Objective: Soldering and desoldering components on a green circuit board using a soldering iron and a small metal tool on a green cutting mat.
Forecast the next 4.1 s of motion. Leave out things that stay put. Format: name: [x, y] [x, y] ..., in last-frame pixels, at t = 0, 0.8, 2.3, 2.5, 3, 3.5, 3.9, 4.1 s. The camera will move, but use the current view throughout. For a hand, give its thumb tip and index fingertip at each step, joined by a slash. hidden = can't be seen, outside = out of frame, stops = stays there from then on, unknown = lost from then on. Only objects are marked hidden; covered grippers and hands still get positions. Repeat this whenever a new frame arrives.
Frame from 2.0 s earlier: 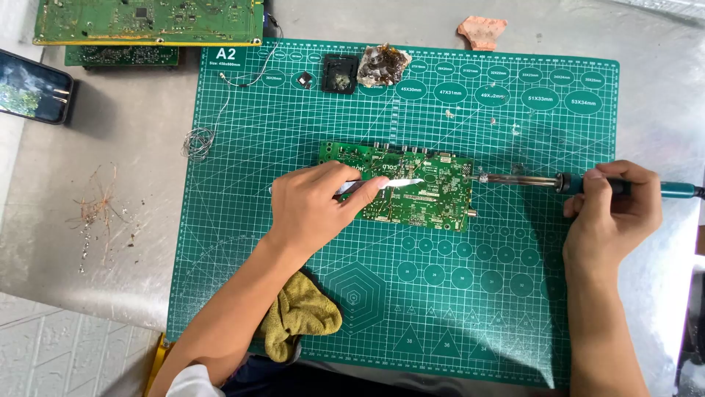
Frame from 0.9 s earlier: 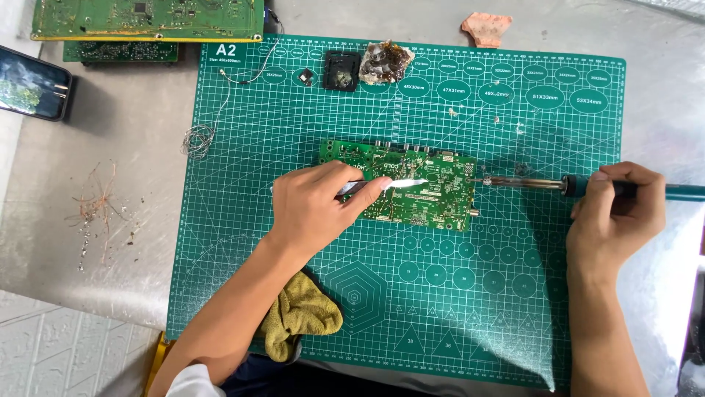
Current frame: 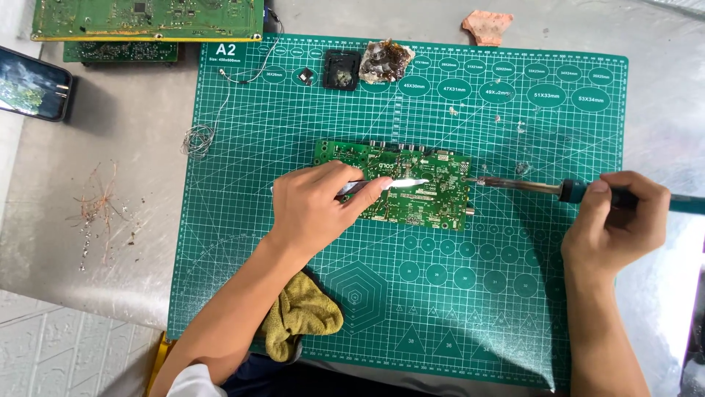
right hand: [606, 183]/[611, 180] [593, 160]/[593, 173] [598, 172]/[601, 167] [595, 171]/[598, 166] [611, 183]/[611, 175] [602, 170]/[607, 167] [597, 169]/[596, 168] [600, 171]/[594, 170]

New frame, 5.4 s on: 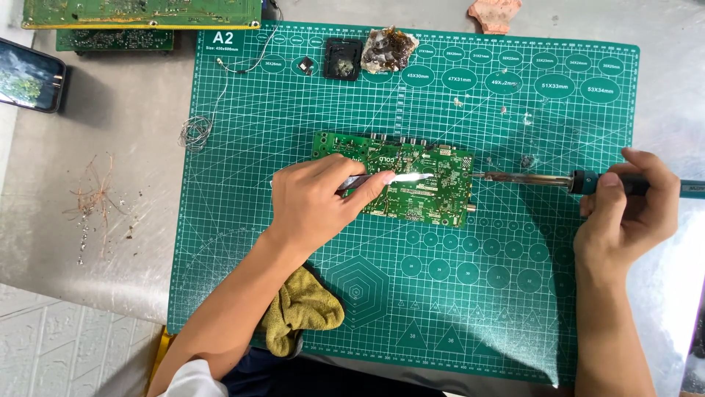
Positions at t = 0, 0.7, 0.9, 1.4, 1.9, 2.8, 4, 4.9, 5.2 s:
right hand: [616, 177]/[626, 157] [605, 188]/[647, 145] [614, 187]/[645, 162] [612, 187]/[651, 163] [605, 184]/[637, 164] [606, 174]/[647, 148] [605, 175]/[647, 149] [600, 172]/[636, 152] [601, 174]/[637, 154]

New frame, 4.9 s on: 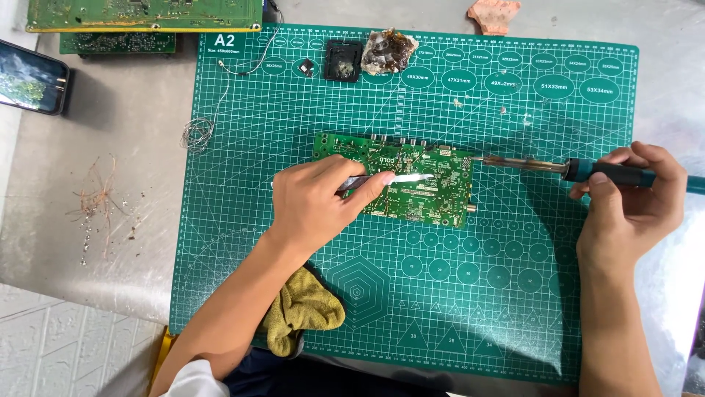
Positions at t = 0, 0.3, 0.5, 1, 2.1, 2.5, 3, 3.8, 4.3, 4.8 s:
right hand: [600, 172]/[635, 152] [600, 173]/[636, 153] [599, 172]/[635, 152] [600, 173]/[636, 153] [603, 178]/[640, 157] [598, 173]/[633, 156] [598, 173]/[631, 157] [595, 171]/[623, 160] [598, 168]/[604, 167] [598, 166]/[606, 171]

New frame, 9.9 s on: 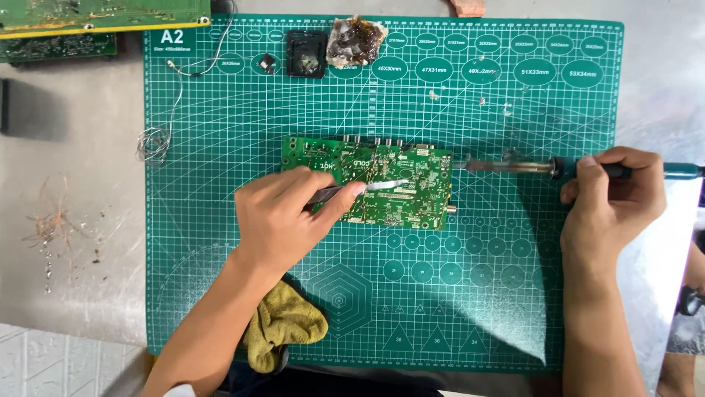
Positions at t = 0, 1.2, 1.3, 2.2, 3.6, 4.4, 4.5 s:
teal soldering iron: [567, 169] [568, 167] [565, 168] [548, 178] [534, 183] stops
metal tweezers: [327, 193] [324, 203] [324, 203] [342, 210] stops
left hand: [362, 193]/[333, 195] [362, 203]/[325, 205] [365, 204]/[329, 205] [378, 216]/[348, 208] [377, 212]/[344, 216] stops
right hand: [591, 157]/[601, 166] [587, 163]/[598, 164] [585, 163]/[597, 164] [571, 169]/[583, 172] [557, 175]/[568, 178] stops

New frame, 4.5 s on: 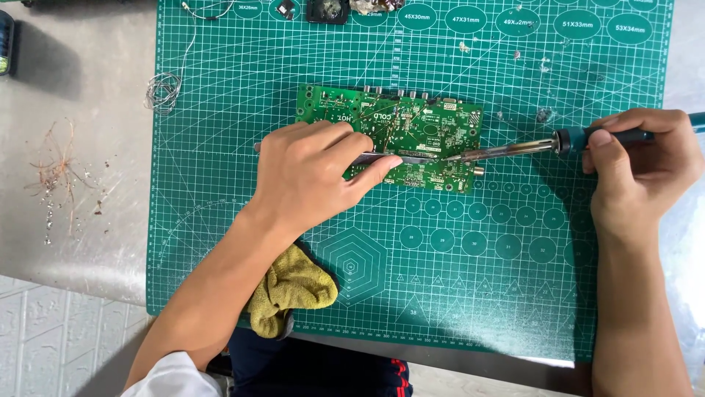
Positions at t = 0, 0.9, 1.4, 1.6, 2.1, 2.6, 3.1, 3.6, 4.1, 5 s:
left hand: [401, 156]/[361, 160] [400, 158]/[367, 155] [397, 157]/[364, 155] [397, 158]/[364, 156] [398, 161]/[368, 156] [397, 162]/[372, 155] [400, 165]/[373, 161] stops

